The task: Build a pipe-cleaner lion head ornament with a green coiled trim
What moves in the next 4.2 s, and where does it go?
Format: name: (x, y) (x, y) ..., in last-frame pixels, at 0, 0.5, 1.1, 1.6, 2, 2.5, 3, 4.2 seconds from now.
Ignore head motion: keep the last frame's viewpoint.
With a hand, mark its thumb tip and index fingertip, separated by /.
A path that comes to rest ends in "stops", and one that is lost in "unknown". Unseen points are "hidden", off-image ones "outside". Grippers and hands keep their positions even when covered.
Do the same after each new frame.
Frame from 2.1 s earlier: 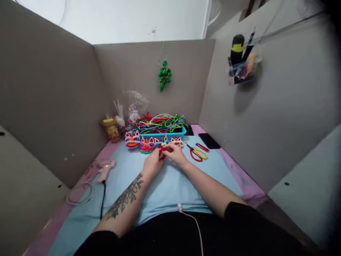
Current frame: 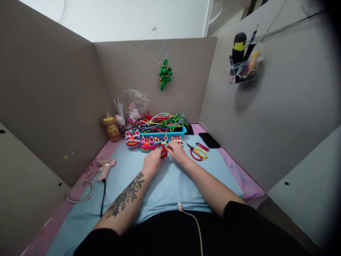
red and rainbow pipe-cleaner lion head piece: (164, 151) (164, 153) (165, 154) (163, 153) (162, 153) (162, 153) (158, 150) (156, 148)
left hand: (159, 157)/(163, 151) (162, 157)/(164, 154) (161, 158)/(165, 155) (162, 160)/(163, 151) (161, 159)/(162, 149) (164, 159)/(164, 150) (156, 148)/(156, 147) (161, 151)/(154, 148)
right hand: (166, 148)/(166, 151) (168, 149)/(166, 152) (167, 149)/(166, 152) (168, 145)/(165, 146) (165, 149)/(161, 148) stops

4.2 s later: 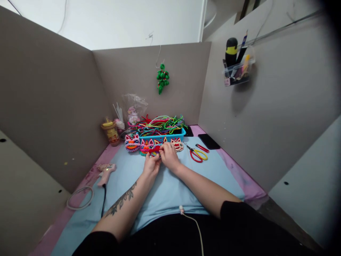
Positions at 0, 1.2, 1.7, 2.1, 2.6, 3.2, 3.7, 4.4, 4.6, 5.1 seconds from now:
left hand: (160, 154)/(154, 151) (158, 150)/(158, 150) (160, 152)/(158, 152) (162, 153)/(158, 150) (152, 150)/(151, 147) (157, 151)/(156, 151) (161, 152)/(158, 150) (155, 149)/(154, 149) stops
right hand: (162, 150)/(160, 151) (161, 152)/(159, 154) (161, 153)/(159, 155) (163, 152)/(160, 154) (168, 148)/(166, 145) (162, 152)/(160, 151) (162, 151)/(161, 153) (168, 148)/(165, 146) (164, 152)/(163, 151) (164, 152)/(162, 148)

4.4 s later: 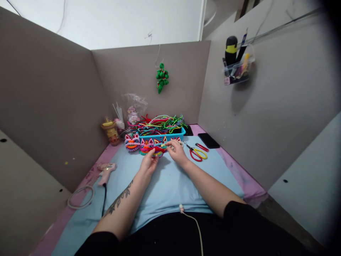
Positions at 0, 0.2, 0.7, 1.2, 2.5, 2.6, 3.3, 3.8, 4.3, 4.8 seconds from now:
red and rainbow pipe-cleaner lion head piece: (158, 151) (158, 152) (157, 152) (157, 151) (160, 159) stops
left hand: (155, 149)/(154, 148) (153, 149)/(153, 148) (155, 149)/(154, 148) (163, 153)/(154, 144) (157, 164)/(155, 157) (158, 162)/(158, 154) (159, 159)/(161, 156) stops
right hand: (168, 147)/(165, 146) (164, 152)/(163, 150) (164, 152)/(162, 148) (163, 151)/(164, 147) (162, 158)/(163, 156) (161, 158)/(163, 155) (165, 157)/(163, 157) (165, 158)/(163, 160) (166, 157)/(164, 157) (164, 158)/(163, 160)

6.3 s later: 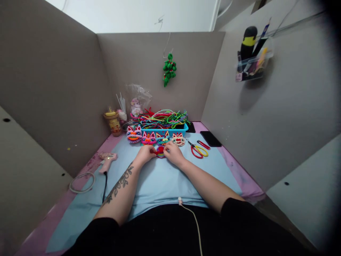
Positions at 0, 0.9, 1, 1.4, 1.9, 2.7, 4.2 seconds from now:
left hand: (155, 155)/(156, 154) (156, 153)/(157, 148) (159, 152)/(160, 148) (160, 151)/(161, 150) (160, 151)/(161, 150) (158, 150)/(159, 148) (153, 150)/(154, 148)
right hand: (165, 150)/(164, 152) (165, 150)/(164, 152) (165, 150)/(164, 152) (171, 144)/(169, 144) (166, 149)/(164, 148) (169, 148)/(168, 145) (161, 149)/(160, 149)

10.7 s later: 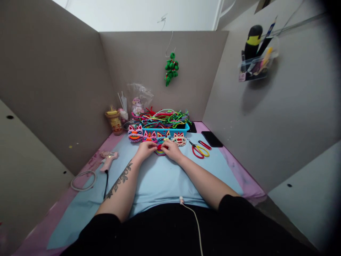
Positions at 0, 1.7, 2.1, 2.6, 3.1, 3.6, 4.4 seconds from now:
left hand: (156, 148)/(157, 146) (133, 139)/(133, 141) (153, 155)/(154, 146) (156, 158)/(154, 146) (156, 158)/(154, 147) (157, 148)/(153, 143) (157, 147)/(151, 142)
right hand: (162, 148)/(161, 149) (176, 138)/(172, 135) (167, 153)/(164, 144) (164, 156)/(164, 145) (160, 159)/(159, 144) (160, 151)/(163, 140) (162, 147)/(162, 147)

